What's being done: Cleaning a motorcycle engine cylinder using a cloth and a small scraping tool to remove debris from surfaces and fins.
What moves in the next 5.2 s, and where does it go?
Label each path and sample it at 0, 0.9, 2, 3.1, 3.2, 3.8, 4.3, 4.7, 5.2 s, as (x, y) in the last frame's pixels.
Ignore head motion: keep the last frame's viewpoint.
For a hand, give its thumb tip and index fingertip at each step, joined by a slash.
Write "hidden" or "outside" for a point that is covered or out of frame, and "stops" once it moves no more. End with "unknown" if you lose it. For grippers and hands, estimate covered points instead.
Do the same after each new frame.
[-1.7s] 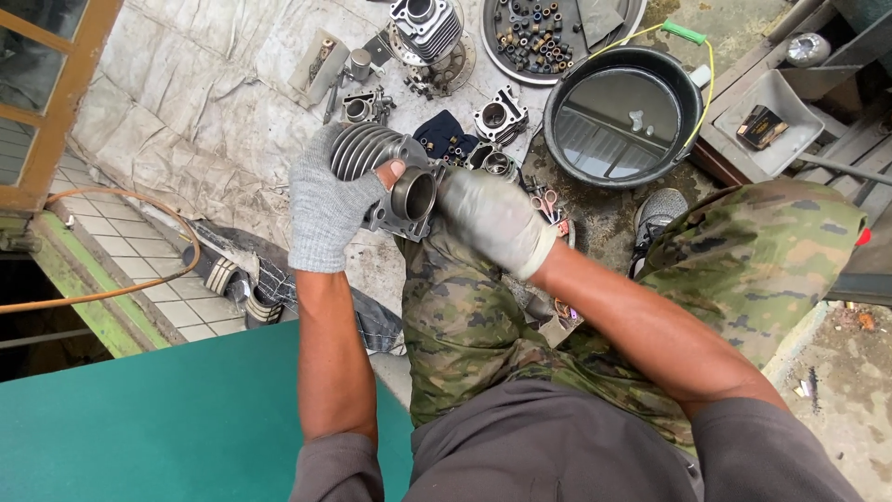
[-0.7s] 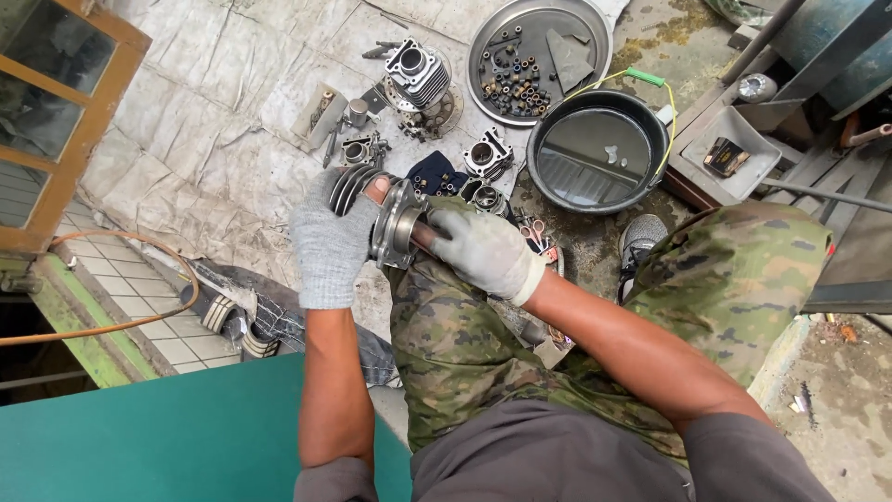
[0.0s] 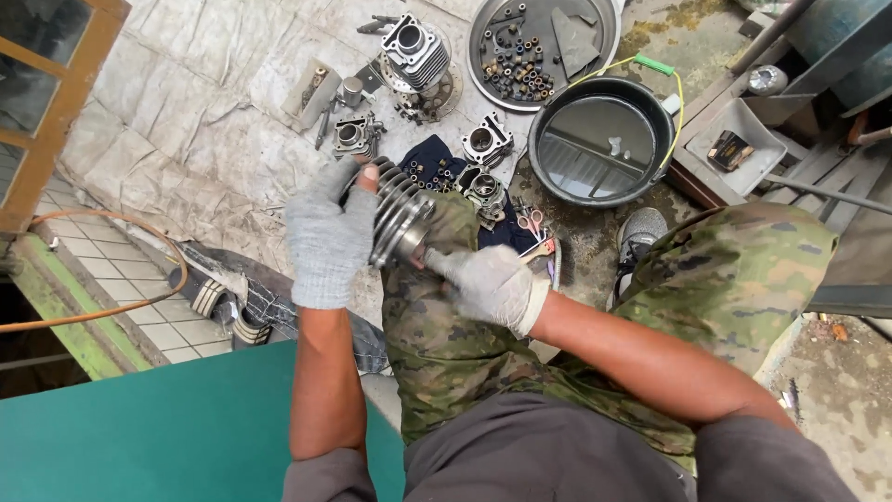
finned metal engine cylinder: (392, 212) (395, 205) (372, 228) (351, 284) (351, 282) (287, 315) (279, 305) (278, 302) (293, 303)
small flat scraping tool: (422, 257) (435, 234) (424, 269) (508, 230) (507, 240) (533, 256) hidden hidden hidden
beige checkered cloth: hidden hidden hidden (436, 227) (436, 227) (436, 227) (436, 227) (439, 232) (394, 160)
left hand: (372, 170)/(370, 160) (365, 160)/(364, 153) (346, 210)/(346, 192) (384, 287)/(341, 230) (382, 283)/(337, 229) (292, 322)/(258, 292) (286, 318)/(253, 290) (281, 312)/(249, 286) (307, 312)/(269, 277)
right hand: (452, 289)/(417, 249) (463, 265)/(422, 218) (436, 266)/(423, 277) (514, 230)/(517, 227) (512, 237)/(514, 235) (525, 266)/(532, 267) (441, 225)/(443, 200) (470, 227)/(469, 228) (402, 154)/(398, 152)

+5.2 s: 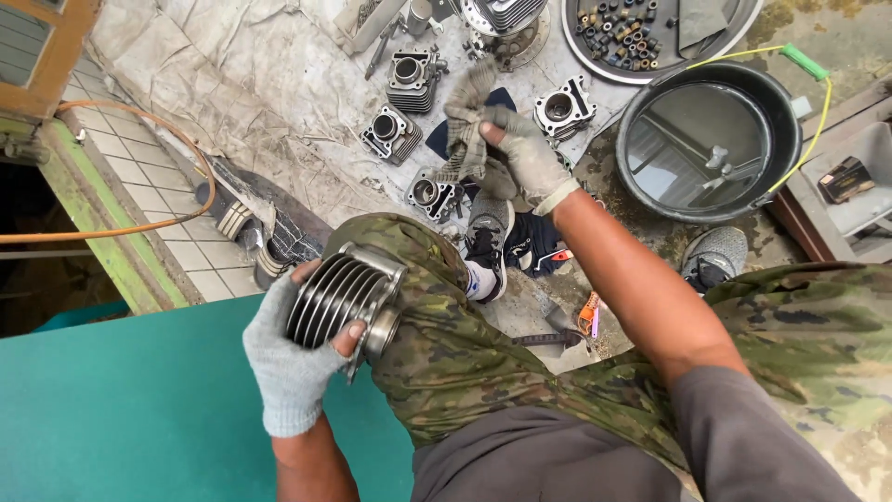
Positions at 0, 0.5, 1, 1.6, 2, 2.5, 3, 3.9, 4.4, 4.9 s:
finned metal engine cylinder: (343, 304) (347, 283) (366, 291) (339, 310) (350, 315) (345, 307) (346, 304) (340, 301) (339, 303) (351, 302)
beige checkered cloth: (471, 132) (466, 295) (473, 258) (456, 279) (461, 302) (424, 367) (429, 351) (425, 355) (441, 328) (432, 331)
left hand: (359, 321)/(317, 265) (331, 268)/(308, 225) (393, 288)/(340, 240) (368, 313)/(310, 271) (381, 323)/(320, 275) (379, 317)/(319, 271) (383, 307)/(315, 275) (367, 300)/(305, 274) (363, 305)/(303, 277) (379, 305)/(307, 280)
right hand: (484, 129)/(478, 124) (457, 339)/(437, 327) (429, 335)/(411, 321) (419, 357)/(398, 329) (432, 336)/(414, 336) (381, 360)/(365, 334) (407, 354)/(406, 345) (416, 338)/(399, 314) (412, 321)/(405, 318) (400, 312)/(405, 312)

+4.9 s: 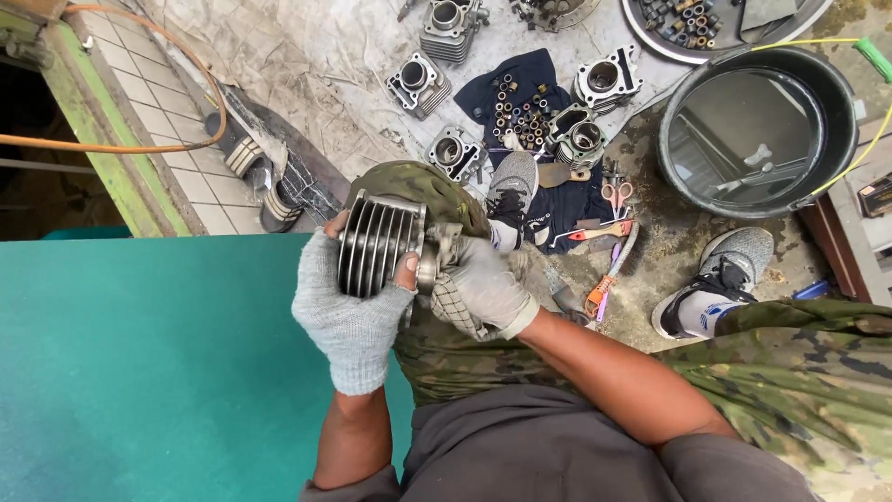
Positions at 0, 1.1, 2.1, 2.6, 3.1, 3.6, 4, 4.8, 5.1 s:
finned metal engine cylinder: (383, 248) (391, 265) (393, 283) (354, 266) (338, 259) (338, 245) (348, 224) (356, 220) (358, 209)
beige checkered cloth: (460, 290) (475, 317) (449, 266) (561, 194) (496, 129) (517, 148) stops
left hand: (412, 255)/(340, 218) (425, 297)/(358, 240) (447, 305)/(323, 266) (389, 274)/(266, 250) (339, 277)/(263, 254) (316, 256)/(265, 228) (316, 224)/(284, 191) (310, 208)/(296, 172) (324, 195)/(308, 151)
right hand: (423, 268)/(429, 268) (444, 335)/(435, 326) (424, 299)/(437, 266) (550, 163)/(568, 127) (518, 140)/(525, 101) (598, 240)/(596, 216) (624, 237)/(623, 229) (588, 234)/(588, 220) (594, 236)/(599, 236)

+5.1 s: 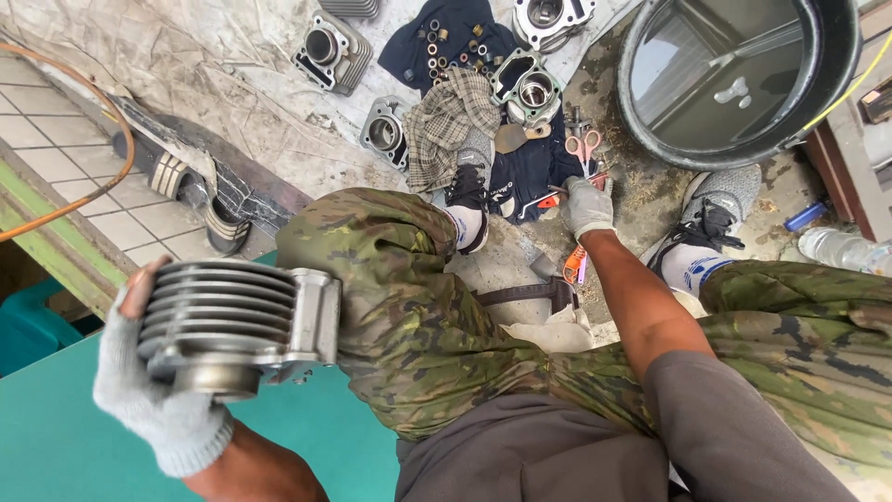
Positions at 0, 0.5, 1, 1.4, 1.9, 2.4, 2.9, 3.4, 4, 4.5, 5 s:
finned metal engine cylinder: (237, 326) (291, 309) (319, 337) (322, 309) (316, 311) (319, 310) (321, 317) (321, 350) (328, 337) (313, 361) (308, 376)
small flat scraping tool: (560, 190) (517, 152) (425, 284) (414, 295) (411, 293) (405, 303) (422, 297) (422, 284) (377, 334) (359, 305) (362, 304)
left hand: (183, 333)/(147, 282) (243, 323)/(263, 226) (289, 320)/(309, 254) (281, 277)/(299, 227) (292, 271)/(294, 228) (305, 268)/(297, 225) (294, 280)/(291, 227) (283, 340)/(329, 303) (357, 292)/(342, 274) (354, 332)/(332, 300) (350, 332)/(332, 312)
right hand: (561, 195)/(567, 193) (519, 158)/(517, 142) (417, 294)/(413, 260) (414, 303)/(407, 273) (401, 306)/(396, 278) (405, 309)/(393, 292) (404, 305)/(408, 290) (402, 295)/(401, 263) (381, 326)/(349, 297) (365, 313)/(358, 283) (357, 318)/(351, 290)

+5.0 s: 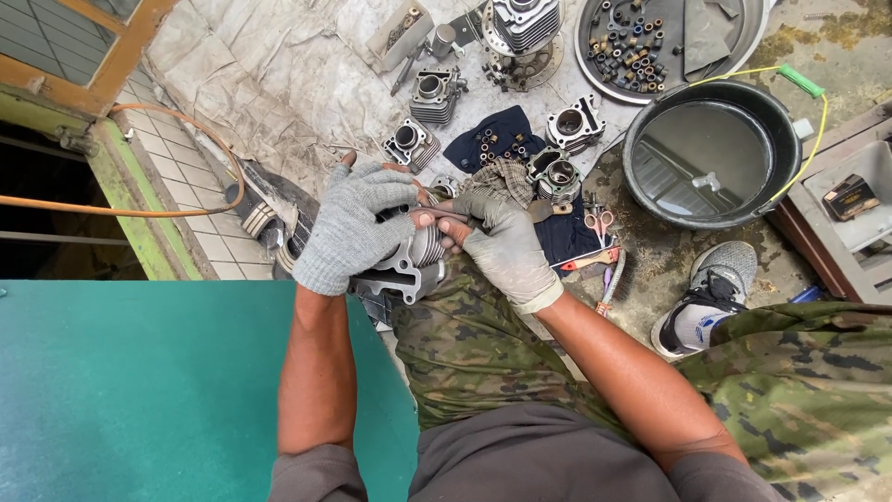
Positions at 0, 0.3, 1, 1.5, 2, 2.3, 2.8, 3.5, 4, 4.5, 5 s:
left hand: (433, 219)/(424, 204) (430, 208)/(421, 201) (424, 203)/(419, 202) (429, 204)/(422, 201) (430, 209)/(421, 203) (433, 216)/(419, 201) (433, 222)/(421, 207) stops

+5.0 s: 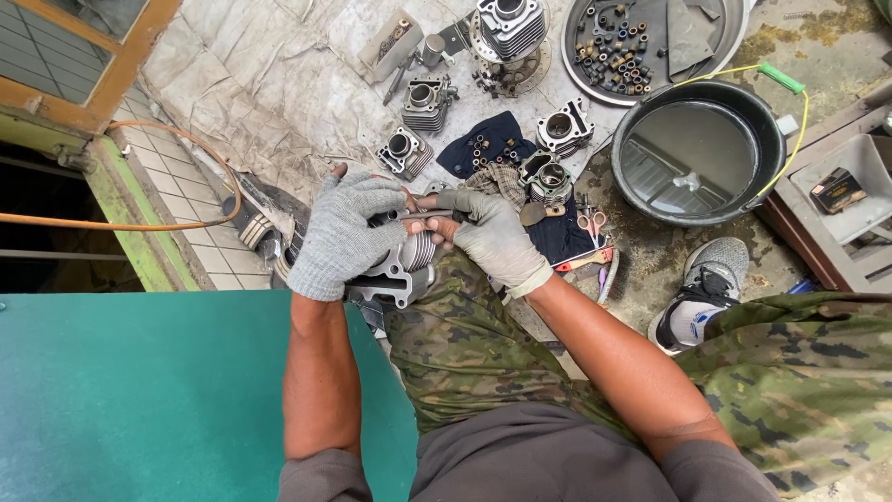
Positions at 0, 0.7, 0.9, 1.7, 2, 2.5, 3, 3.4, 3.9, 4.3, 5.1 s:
left hand: (421, 230)/(412, 210) (419, 230)/(409, 212) (416, 223)/(405, 211) (416, 224)/(407, 212) (413, 230)/(406, 212) (415, 234)/(410, 210) (419, 236)/(410, 214) (420, 243)/(411, 214) (420, 241)/(408, 215) (418, 241)/(405, 218) (411, 246)/(404, 219)
right hand: (422, 221)/(419, 201) (426, 221)/(433, 201) (433, 230)/(436, 222) (438, 234)/(439, 234) (420, 234)/(429, 231) (428, 221)/(421, 216) (422, 226)/(419, 213) (422, 227)/(421, 213) (427, 223)/(422, 216) (424, 231)/(422, 214) (424, 233)/(422, 225)

